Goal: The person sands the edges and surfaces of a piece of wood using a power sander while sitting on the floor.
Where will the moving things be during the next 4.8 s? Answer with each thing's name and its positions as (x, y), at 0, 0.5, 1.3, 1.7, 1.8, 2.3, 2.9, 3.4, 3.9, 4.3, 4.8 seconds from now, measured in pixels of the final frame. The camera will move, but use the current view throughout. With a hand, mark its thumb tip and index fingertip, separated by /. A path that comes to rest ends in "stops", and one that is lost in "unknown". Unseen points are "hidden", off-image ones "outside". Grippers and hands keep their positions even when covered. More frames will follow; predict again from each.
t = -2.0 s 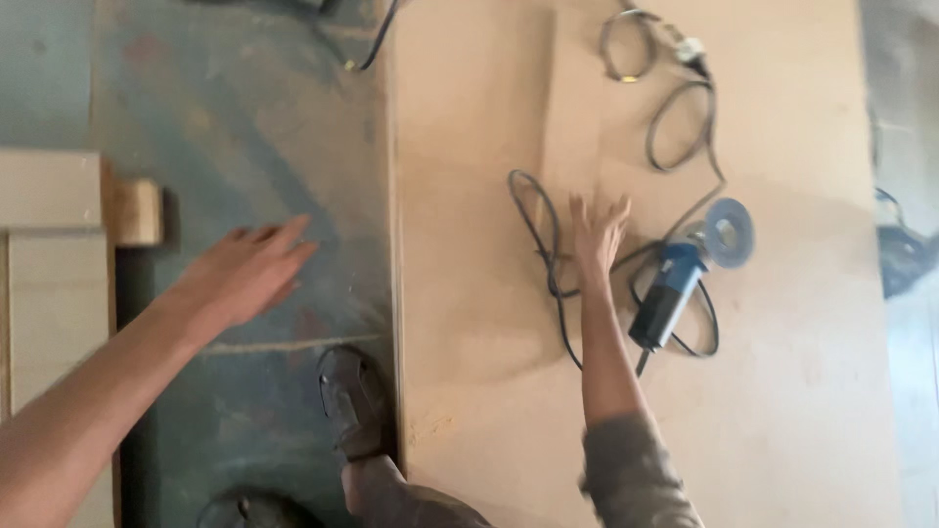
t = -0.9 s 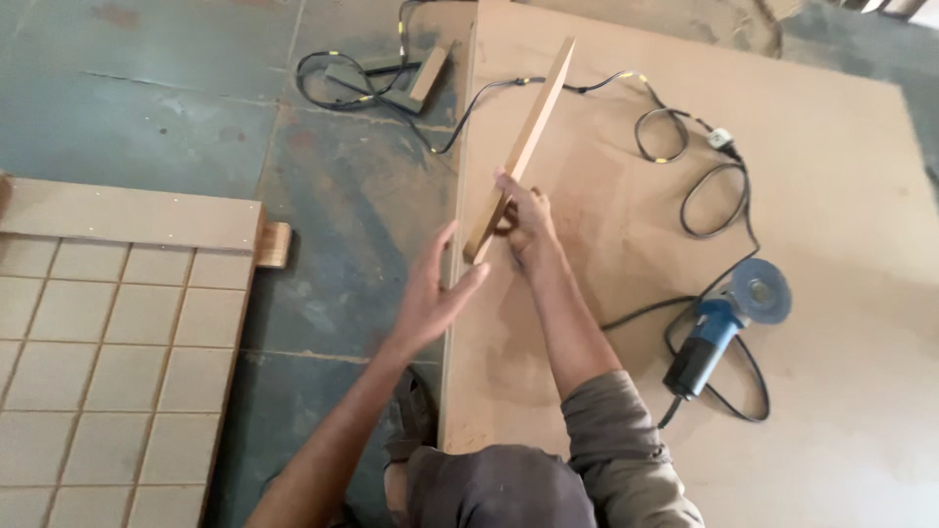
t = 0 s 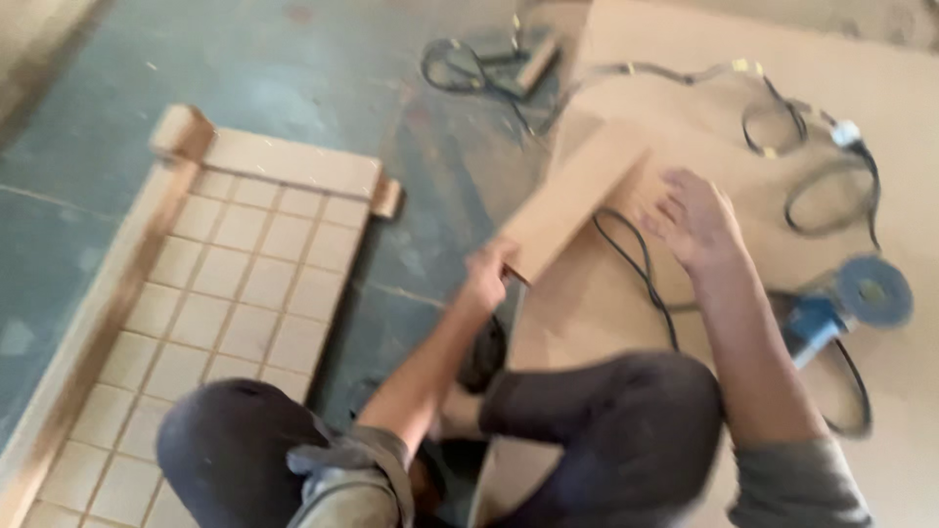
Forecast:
short wooden plank: (572, 197) (542, 201) (525, 182) (535, 172) (531, 169) (545, 177) (546, 186) (535, 196) (531, 201) (547, 201) (549, 204)
blue corded power sander: (819, 317) (819, 317) (811, 311) (822, 304) (833, 249) (658, 263) (600, 277) (531, 247) (560, 235) (590, 241) (549, 230)
left hand: (512, 239)/(506, 237) (462, 235)/(473, 231) (444, 219)/(452, 214) (465, 198)/(463, 191) (462, 191)/(463, 184) (447, 181)/(475, 174) (459, 199)/(460, 189) (449, 208)/(448, 207) (453, 213)/(452, 207) (465, 227)/(464, 217) (461, 218)/(459, 215)
right hand: (668, 176)/(660, 174) (636, 210)/(638, 216) (773, 313)/(783, 315) (792, 308)/(813, 298) (831, 274)/(832, 257) (742, 272)/(706, 249) (702, 272)/(642, 260) (571, 259)/(592, 231) (645, 208)/(612, 220) (701, 208)/(633, 227) (584, 252)/(627, 204)

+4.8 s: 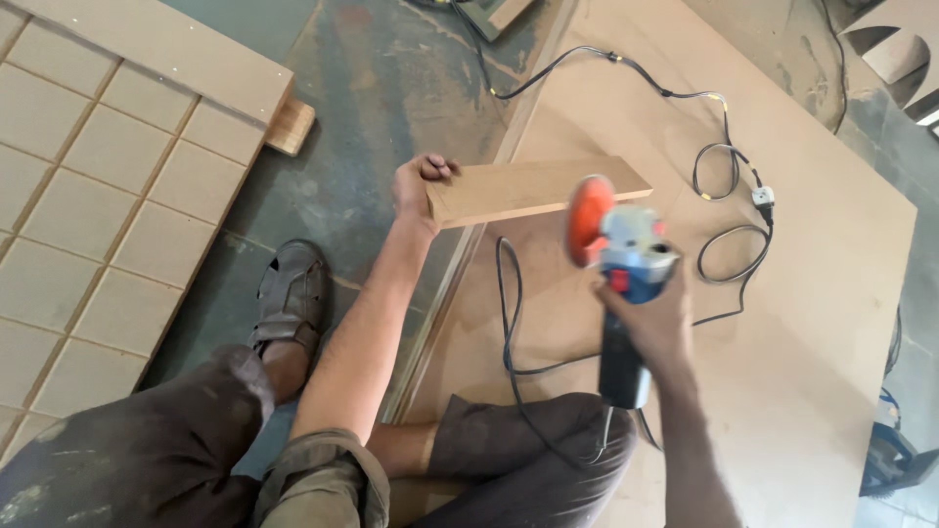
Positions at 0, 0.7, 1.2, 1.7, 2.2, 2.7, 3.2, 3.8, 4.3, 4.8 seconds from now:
blue corded power sander: (631, 290) (521, 281) (640, 258) (683, 251) (546, 271) (552, 267) (688, 243) (601, 262) (512, 270) (666, 244)
left hand: (434, 170)/(432, 165) (434, 165)/(432, 161) (429, 161)/(419, 167) (423, 161)/(413, 166) (423, 166)/(419, 168) (419, 171)/(411, 177) stops
right hand: (599, 284)/(653, 247) (493, 285)/(533, 217) (614, 263)/(662, 224) (657, 252)/(705, 225) (519, 281)/(561, 228) (526, 276)/(566, 227) (661, 246)/(709, 216) (572, 273)/(609, 220) (490, 280)/(520, 215) (643, 251)/(685, 220)

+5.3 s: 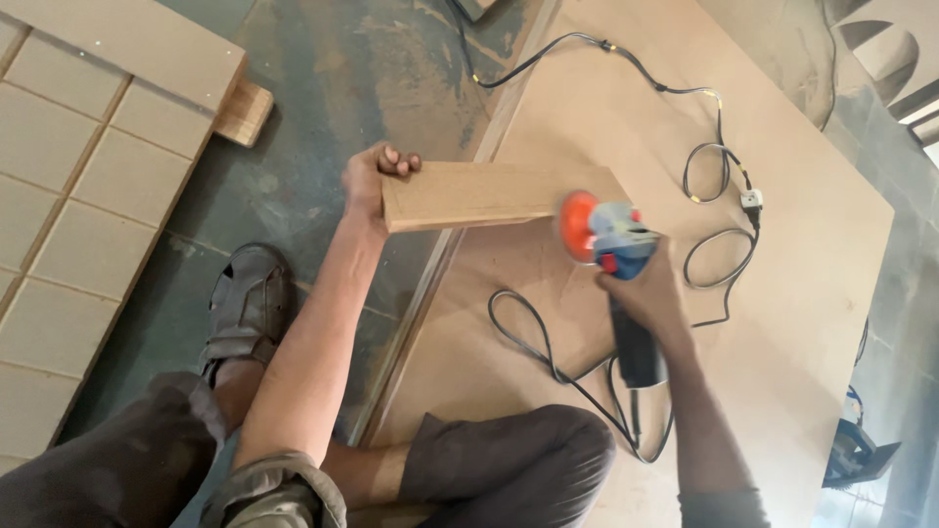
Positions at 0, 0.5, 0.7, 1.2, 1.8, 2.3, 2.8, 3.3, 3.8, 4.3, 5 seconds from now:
blue corded power sander: (628, 270) (490, 285) (488, 286) (638, 269) (607, 271) (485, 286) (600, 270) (660, 271) (510, 290) (556, 277) (660, 265)
right hand: (599, 277)/(643, 244) (465, 302)/(504, 231) (463, 300)/(503, 232) (609, 273)/(654, 238) (578, 279)/(622, 239) (461, 299)/(502, 227) (572, 278)/(619, 235) (633, 275)/(678, 251) (481, 301)/(528, 245) (532, 289)/(578, 240) (633, 267)/(678, 246)

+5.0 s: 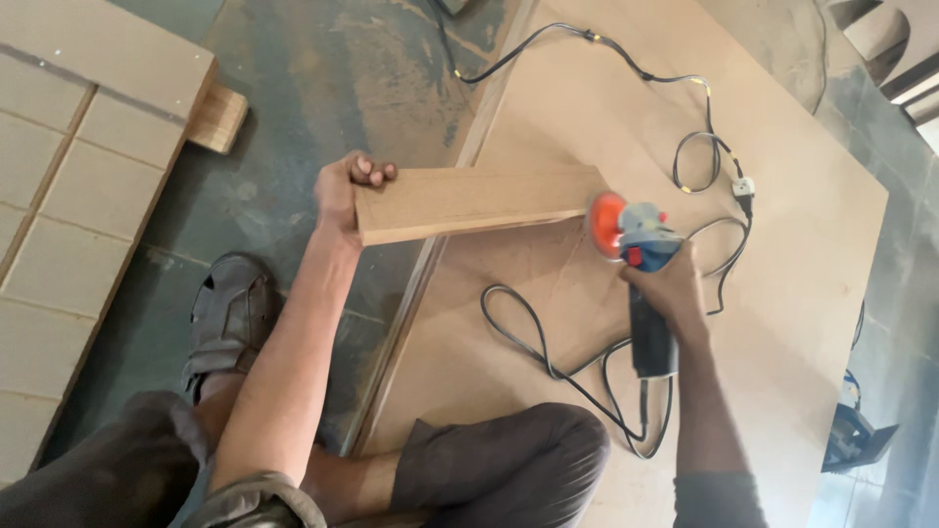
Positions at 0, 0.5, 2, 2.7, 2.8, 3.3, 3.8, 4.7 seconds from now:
blue corded power sander: (648, 267) (495, 295) (478, 297) (613, 270) (630, 268) (608, 283) (476, 300) (656, 271)
left hand: (366, 173)/(358, 171) (367, 166)/(359, 171) (374, 163)/(369, 167) (374, 164)/(367, 164) (375, 165)/(368, 162) (381, 157)/(372, 162) (382, 164)/(370, 171) (375, 166)/(365, 168)
right hand: (622, 270)/(667, 247) (469, 305)/(515, 249) (452, 313)/(494, 249) (586, 274)/(630, 245) (604, 270)/(650, 244) (580, 285)/(625, 255) (449, 316)/(495, 248) (627, 272)/(670, 255)

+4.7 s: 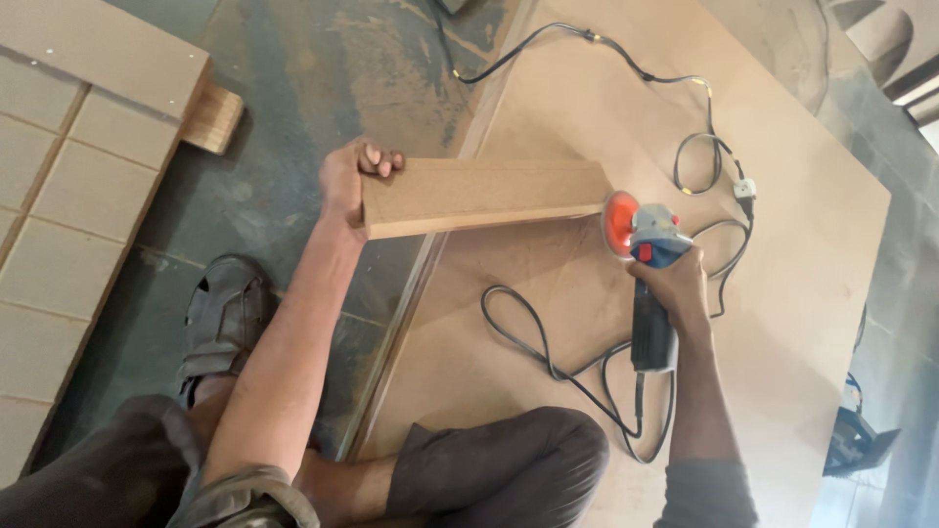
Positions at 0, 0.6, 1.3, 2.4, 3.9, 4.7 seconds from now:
blue corded power sander: (657, 265) (495, 292) (594, 272) (494, 296) (581, 283) (513, 292)
left hand: (375, 161)/(364, 163) (378, 162)/(373, 166) (372, 169)/(365, 166) (385, 166)/(375, 168) (391, 161)/(384, 161) (385, 166)/(375, 167)
right hand: (628, 266)/(672, 249) (465, 306)/(515, 241) (570, 280)/(619, 245) (469, 313)/(517, 252) (549, 287)/(598, 256) (481, 304)/(536, 248)

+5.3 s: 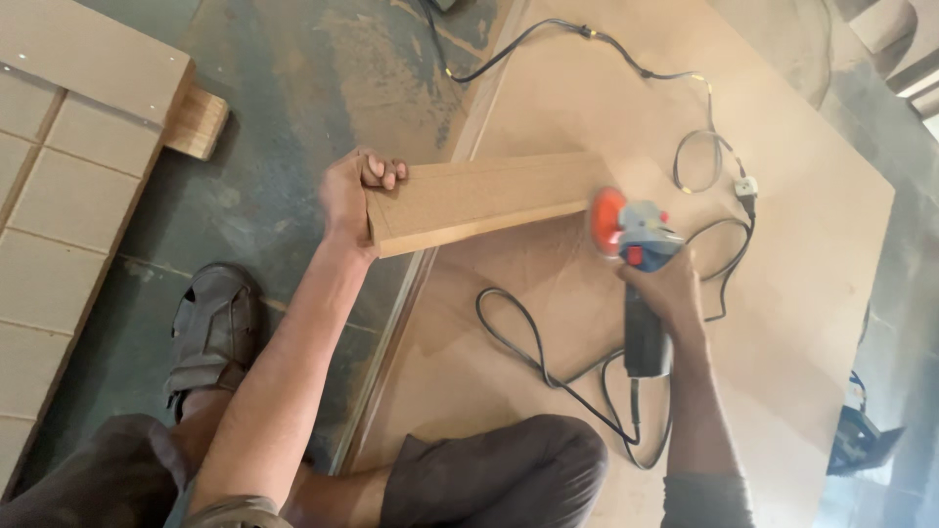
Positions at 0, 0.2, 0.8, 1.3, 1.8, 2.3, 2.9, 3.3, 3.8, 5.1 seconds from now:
short wooden plank: (486, 198) (489, 211) (478, 222) (476, 222) (471, 212) (482, 194) (475, 195) (478, 197) (480, 206) (482, 209)
blue corded power sander: (647, 268) (678, 289) (675, 316) (663, 325) (676, 318) (528, 324) (479, 326) (556, 290) (663, 260) (697, 355)
left hand: (377, 173)/(368, 173) (377, 190)/(376, 184) (375, 228)/(386, 188) (359, 200)/(383, 181) (353, 169)/(373, 168) (315, 144)/(348, 186) (318, 137)/(349, 186) (309, 141)/(339, 188) (312, 146)/(334, 196) (354, 202)/(388, 200)
right hand: (619, 268)/(647, 247) (651, 279)/(668, 258) (641, 312)/(691, 291) (630, 325)/(686, 303) (636, 318)/(692, 295) (490, 343)/(542, 267) (444, 339)/(493, 260) (521, 303)/(577, 246) (634, 257)/(676, 238) (666, 348)/(724, 329)

